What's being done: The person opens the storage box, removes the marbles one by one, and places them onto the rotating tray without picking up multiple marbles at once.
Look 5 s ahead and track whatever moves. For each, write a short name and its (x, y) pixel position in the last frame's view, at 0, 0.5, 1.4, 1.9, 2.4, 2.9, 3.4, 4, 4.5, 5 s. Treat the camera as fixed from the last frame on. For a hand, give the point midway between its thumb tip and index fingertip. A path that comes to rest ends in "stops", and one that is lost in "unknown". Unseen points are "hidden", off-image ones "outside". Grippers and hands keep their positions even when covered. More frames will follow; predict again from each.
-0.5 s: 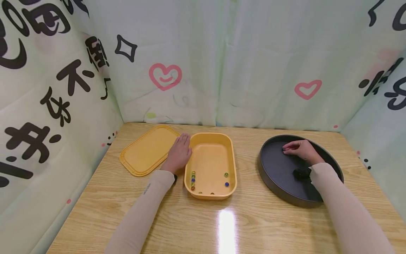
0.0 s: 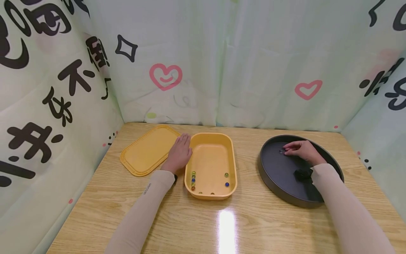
right hand: (287, 150) (289, 148) (279, 132) (247, 128) (221, 141) (207, 152) (202, 159) (201, 166) (201, 169) (200, 170)

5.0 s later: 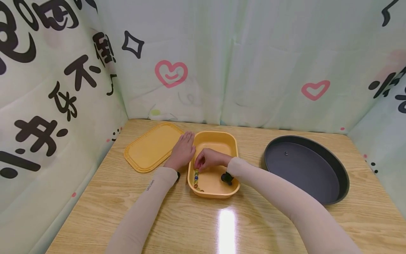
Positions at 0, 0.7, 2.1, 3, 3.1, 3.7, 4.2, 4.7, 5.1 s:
yellow-green glass marble: (197, 171) (196, 171) (210, 157) (248, 140) (254, 138) (279, 138) (290, 144) (299, 147) (303, 151)
right hand: (203, 169) (203, 171) (215, 156) (253, 141) (258, 140) (283, 138) (293, 143) (301, 146) (304, 151)

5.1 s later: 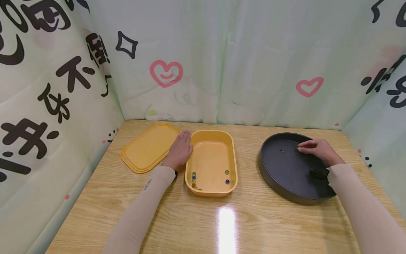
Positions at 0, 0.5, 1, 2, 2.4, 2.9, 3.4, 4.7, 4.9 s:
right hand: (300, 148) (301, 150) (301, 151) (301, 146) (291, 136) (257, 134) (223, 149) (201, 171) (200, 173)

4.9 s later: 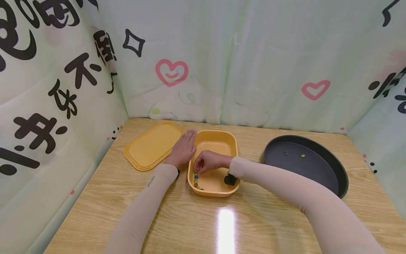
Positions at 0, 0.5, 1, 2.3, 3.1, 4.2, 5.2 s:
clear green glass marble: (196, 174) (197, 174) (198, 174) (205, 159) (243, 140) (293, 144) (288, 161)
right hand: (203, 172) (202, 174) (204, 173) (210, 158) (247, 141) (295, 144) (292, 161)

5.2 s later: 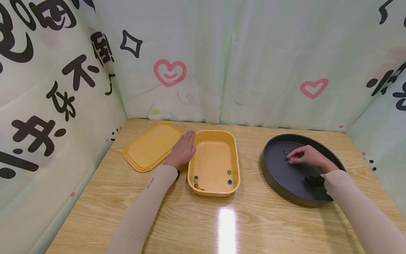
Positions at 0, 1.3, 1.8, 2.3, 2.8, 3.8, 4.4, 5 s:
right hand: (291, 160) (294, 144) (281, 132) (253, 129) (227, 139) (205, 159) (203, 167) (201, 174)

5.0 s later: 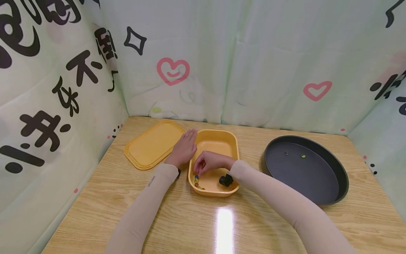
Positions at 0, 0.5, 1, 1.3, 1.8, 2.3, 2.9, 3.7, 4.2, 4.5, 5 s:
blue glass marble: (197, 176) (197, 176) (197, 177) (197, 176) (198, 169) (210, 156) (238, 145) (283, 140) (298, 142) (300, 148) (297, 155)
right hand: (202, 173) (202, 176) (203, 177) (202, 176) (204, 169) (215, 157) (243, 146) (286, 142) (301, 144) (303, 149) (299, 156)

